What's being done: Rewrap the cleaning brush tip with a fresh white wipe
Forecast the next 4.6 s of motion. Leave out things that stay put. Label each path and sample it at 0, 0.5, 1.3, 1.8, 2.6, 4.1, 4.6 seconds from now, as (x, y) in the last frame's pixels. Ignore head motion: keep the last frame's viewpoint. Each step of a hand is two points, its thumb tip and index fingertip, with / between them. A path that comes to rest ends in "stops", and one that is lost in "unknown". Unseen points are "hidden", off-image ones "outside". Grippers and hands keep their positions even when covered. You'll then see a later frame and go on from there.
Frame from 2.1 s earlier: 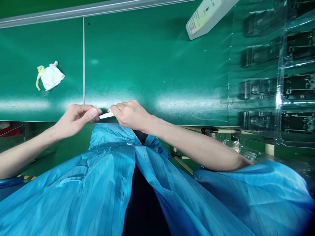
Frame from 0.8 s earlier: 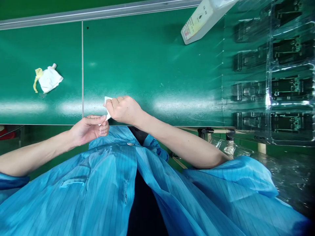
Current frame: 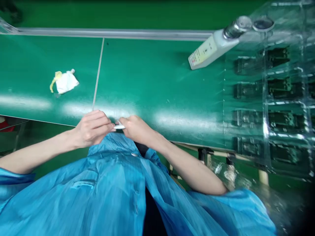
brush wrapped in white wipe: (119, 127) (128, 120) (118, 126) (118, 122) (117, 115) stops
left hand: (114, 128)/(115, 130) (121, 121)/(118, 122) (118, 126)/(122, 127) (118, 125)/(113, 127) (116, 119)/(115, 121) (122, 118)/(113, 123) (126, 115)/(118, 122)
right hand: (123, 125)/(121, 126) (128, 118)/(125, 124) (119, 125)/(120, 131) unknown

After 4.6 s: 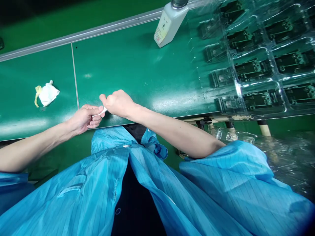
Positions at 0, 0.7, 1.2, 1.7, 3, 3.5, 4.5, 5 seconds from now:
brush wrapped in white wipe: (102, 111) (103, 112) (105, 116) (105, 117) (98, 90) (105, 95) (111, 113) (114, 97)
left hand: (107, 107)/(102, 116) (102, 115)/(100, 121) (101, 117)/(101, 120) (107, 117)/(103, 122) (90, 97)/(93, 101) (104, 100)/(102, 106) (122, 113)/(109, 127) (116, 99)/(114, 113)
right hand: (106, 99)/(104, 98) (105, 111)/(106, 111) (105, 113)/(105, 121) (113, 113)/(112, 116) (93, 90)/(112, 101) (105, 89)/(111, 106) (103, 109)/(109, 106) outside/(157, 19)

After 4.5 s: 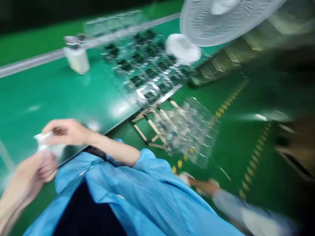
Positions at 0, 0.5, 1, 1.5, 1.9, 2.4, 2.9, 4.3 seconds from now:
brush wrapped in white wipe: (49, 146) (51, 126) (39, 131) (24, 137) (9, 144) (30, 131) (19, 143) hidden
yellow tape roll: hidden hidden hidden hidden (53, 124) (47, 149) (68, 143) (66, 149)
left hand: (61, 140)/(55, 161) (51, 128)/(60, 141) unknown
right hand: (36, 145)/(43, 139) (36, 43)/(52, 61) unknown

